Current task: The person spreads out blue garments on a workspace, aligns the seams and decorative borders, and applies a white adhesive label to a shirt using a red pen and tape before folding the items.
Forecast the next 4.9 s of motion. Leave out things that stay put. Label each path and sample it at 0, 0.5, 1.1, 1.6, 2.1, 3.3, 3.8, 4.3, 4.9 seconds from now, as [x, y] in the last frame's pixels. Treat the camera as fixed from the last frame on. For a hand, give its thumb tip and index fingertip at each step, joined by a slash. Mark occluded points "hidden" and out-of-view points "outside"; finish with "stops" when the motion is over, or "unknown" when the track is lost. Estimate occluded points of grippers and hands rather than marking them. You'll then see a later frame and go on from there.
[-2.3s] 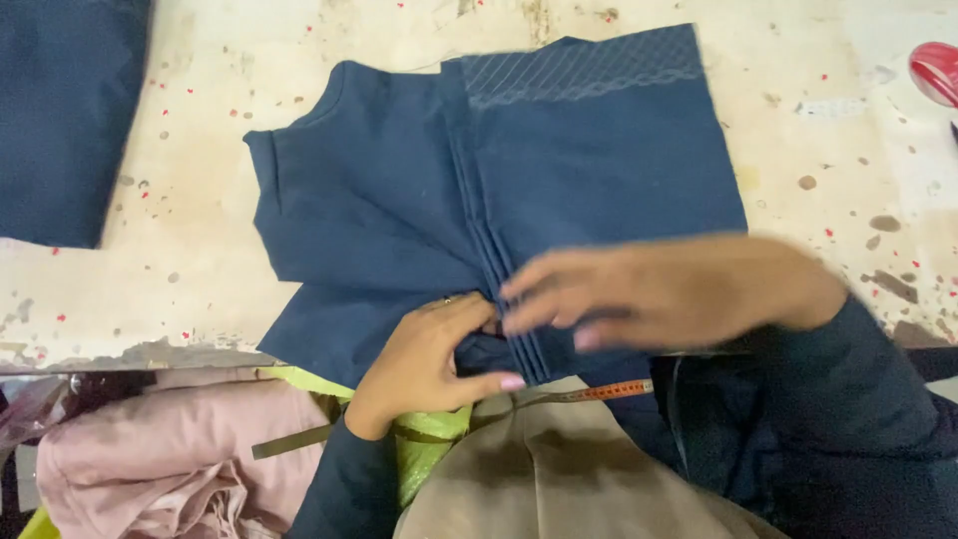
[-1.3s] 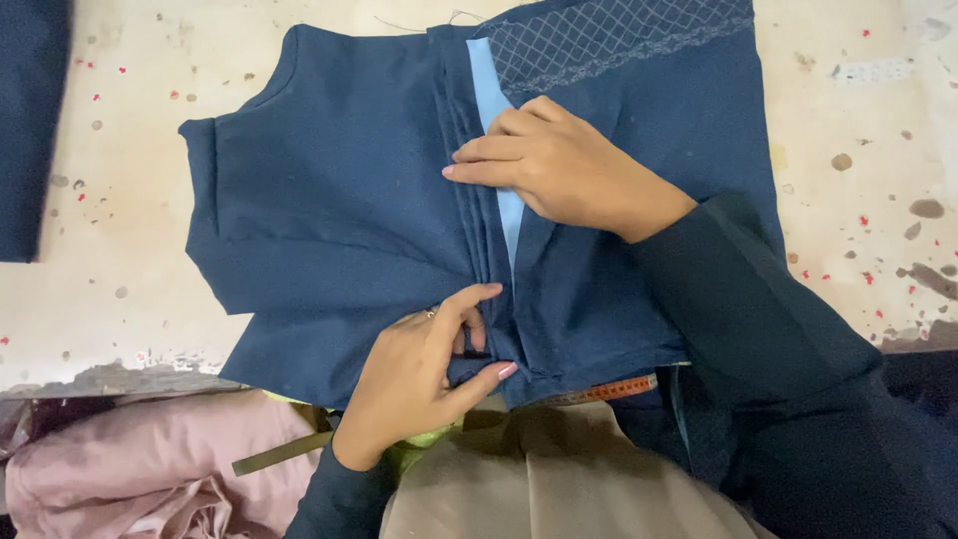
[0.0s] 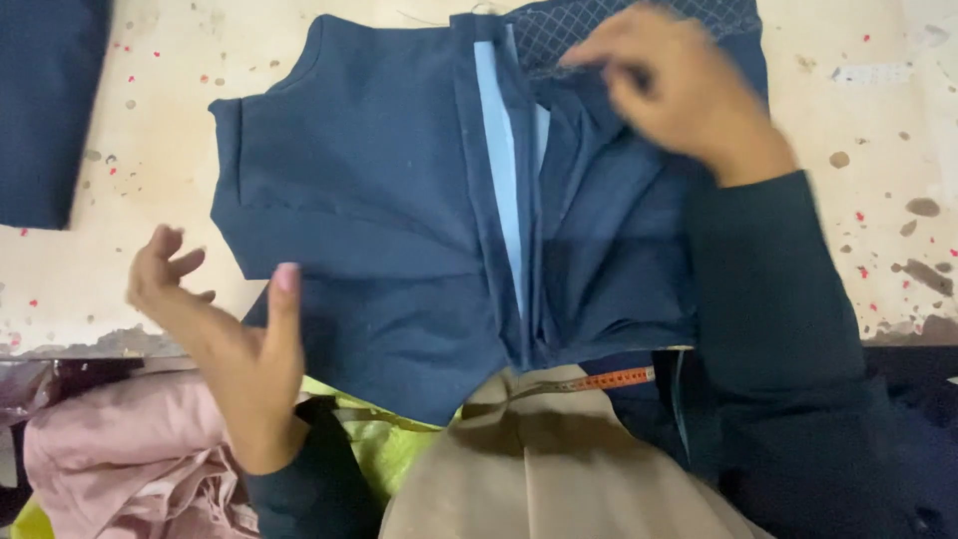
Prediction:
folded navy shirt with light blue lining and lattice trim: [501, 202] [528, 215] [698, 327] [897, 467] [893, 408] stops
loose navy shirt with light blue lining, lattice trim and neck label: hidden hidden hidden hidden hidden outside outside [513, 117] [621, 108]
left hand: [285, 274]/[196, 245] [454, 252]/[437, 205] [562, 327]/[583, 297] [508, 280]/[516, 247] [522, 158]/[526, 77] [461, 66]/[408, 11] [403, 41]/[380, 47] [431, 73]/[402, 5] [435, 42]/[435, 27]
right hand: [617, 78]/[577, 59] [752, 181]/[722, 157] [788, 374]/[795, 315] outside unknown

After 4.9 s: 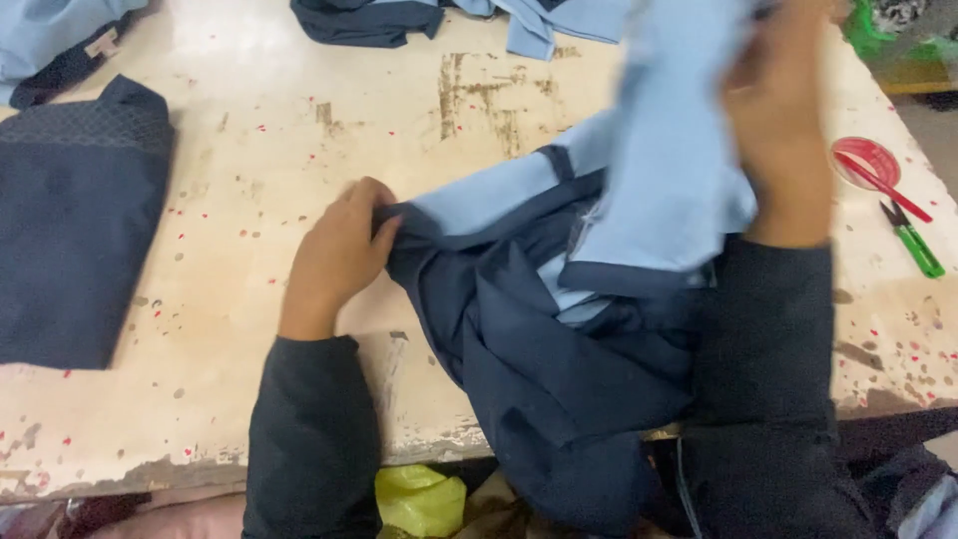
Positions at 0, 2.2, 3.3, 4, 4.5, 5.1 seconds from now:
loose navy shirt with light blue lining, lattice trim and neck label: [569, 262] [514, 150] [530, 254] [506, 270] stops
left hand: [398, 216]/[397, 204] [287, 190]/[277, 168] [357, 380]/[381, 361] [315, 343]/[305, 381] [309, 332]/[289, 381] [312, 331]/[296, 379]

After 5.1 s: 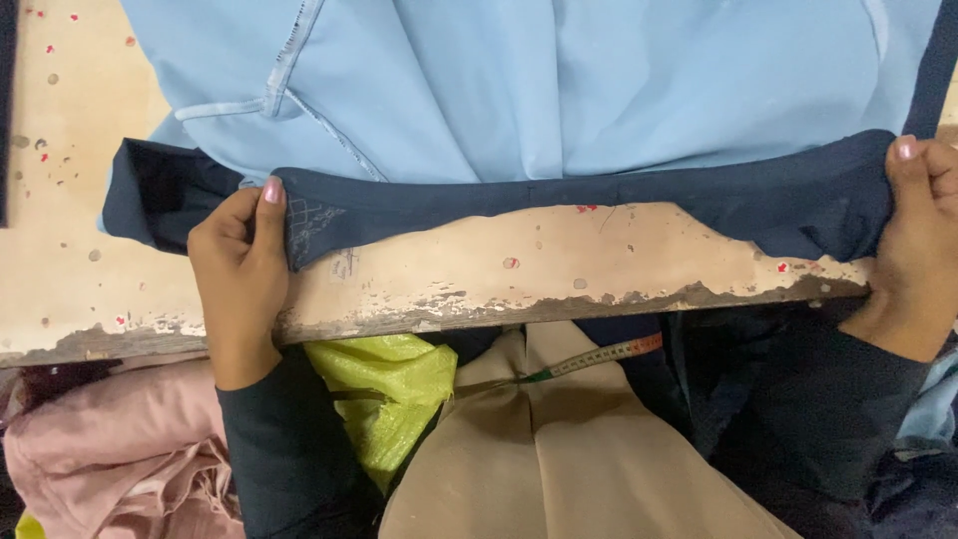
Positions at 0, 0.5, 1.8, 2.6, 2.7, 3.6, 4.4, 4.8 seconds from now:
loose navy shirt with light blue lining, lattice trim and neck label: [516, 112] [518, 111] [512, 115] [496, 132] [495, 147] [403, 73] outside [418, 112]
left hand: [270, 183]/[259, 244] [274, 181]/[283, 232] [290, 202]/[281, 229] [481, 343]/[518, 325] [408, 378]/[434, 340] outside/[5, 196] outside outside
right hand: [906, 146]/[891, 169] [919, 145]/[899, 153] [918, 140]/[908, 131] [704, 284]/[656, 219] [833, 208]/[831, 153] outside outside [742, 30]/[741, 36]

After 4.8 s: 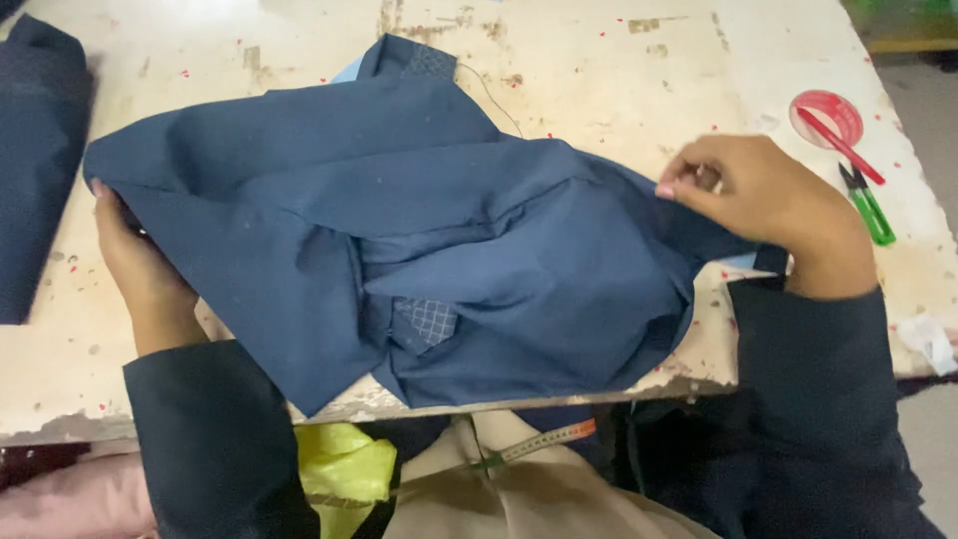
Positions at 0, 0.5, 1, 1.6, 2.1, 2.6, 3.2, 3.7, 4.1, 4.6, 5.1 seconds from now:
loose navy shirt with light blue lining, lattice trim and neck label: [427, 240] [403, 232] [423, 205] [452, 229] [448, 227] [460, 249] [499, 261] [501, 264] [502, 266] [503, 270] [482, 262]
left hand: [102, 187]/[130, 162] [117, 182]/[145, 168] [121, 156]/[112, 175] [176, 183]/[187, 224] [125, 197]/[144, 191] [208, 166]/[113, 124] [405, 199]/[401, 166] unknown
right hand: [663, 192]/[665, 193] [637, 215]/[663, 227] [860, 121]/[865, 118] [843, 294]/[831, 277] [821, 328]/[825, 316] [935, 376]/[957, 274] [593, 174]/[590, 176] unknown

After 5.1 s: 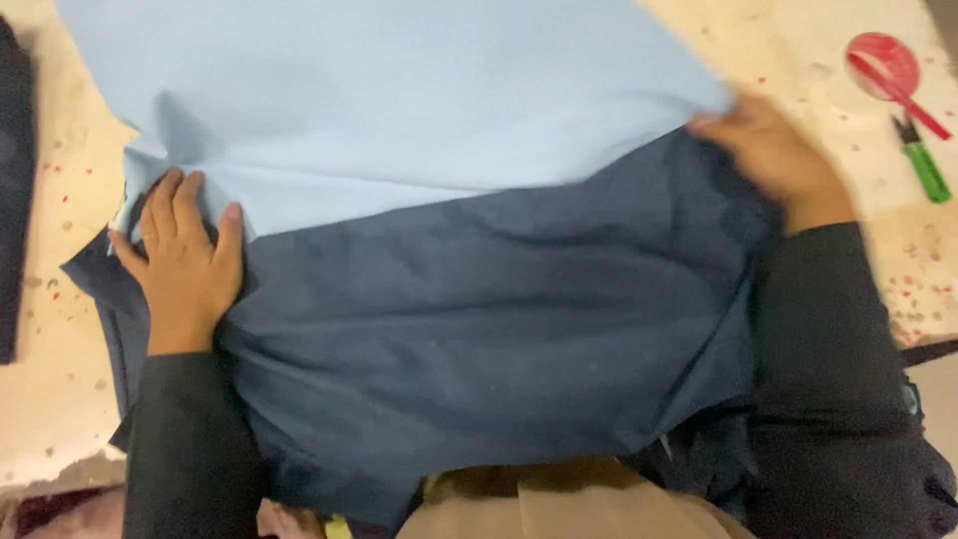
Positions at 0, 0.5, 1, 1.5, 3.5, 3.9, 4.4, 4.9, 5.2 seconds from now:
loose navy shirt with light blue lining, lattice trim and neck label: [449, 232] [457, 225] [471, 212] [464, 217] [493, 200] [489, 195] [504, 223] [499, 204] [500, 208]
left hand: [232, 212]/[200, 178] [225, 200]/[206, 172] [227, 209]/[214, 186] [239, 211]/[212, 189] [224, 167]/[223, 149] [248, 86]/[233, 75] [334, 137]/[271, 90] [341, 94]/outside [300, 37]/[290, 17]
right hand: [693, 124]/[683, 108] [881, 66]/[909, 48] [853, 277]/[888, 255] [902, 294]/[898, 290] unknown

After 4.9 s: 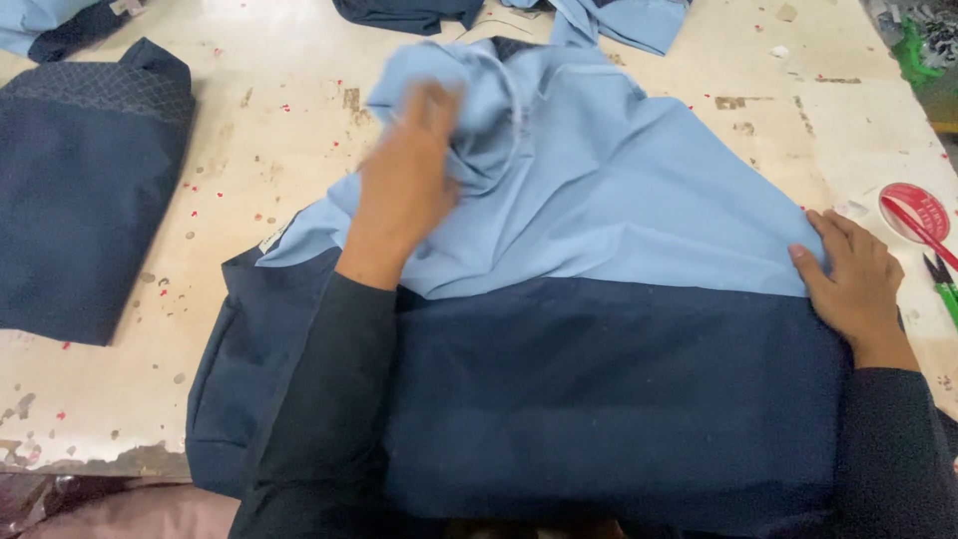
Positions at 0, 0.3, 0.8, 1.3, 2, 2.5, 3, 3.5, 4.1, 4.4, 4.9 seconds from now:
loose navy shirt with light blue lining, lattice trim and neck label: [539, 284] [539, 288] [538, 288] [539, 282] [530, 283] [527, 296] [506, 272] [526, 268] [529, 304] [508, 297] [511, 277]
left hand: [431, 175]/[450, 106] [406, 128]/[402, 112] [397, 126]/[418, 104] [454, 172]/[374, 162] [499, 225]/[541, 219] [345, 137]/[331, 132] [194, 63]/[184, 75] [116, 92]/[140, 90] [240, 105]/[238, 94] [299, 138]/[270, 135] [252, 88]/[171, 22]
right hand: [795, 249]/[808, 214] [796, 248]/[808, 213] [797, 249]/[808, 214] [790, 246]/[808, 212] [464, 228]/[446, 217] [568, 62]/[546, 48] [640, 84]/[629, 65] unknown

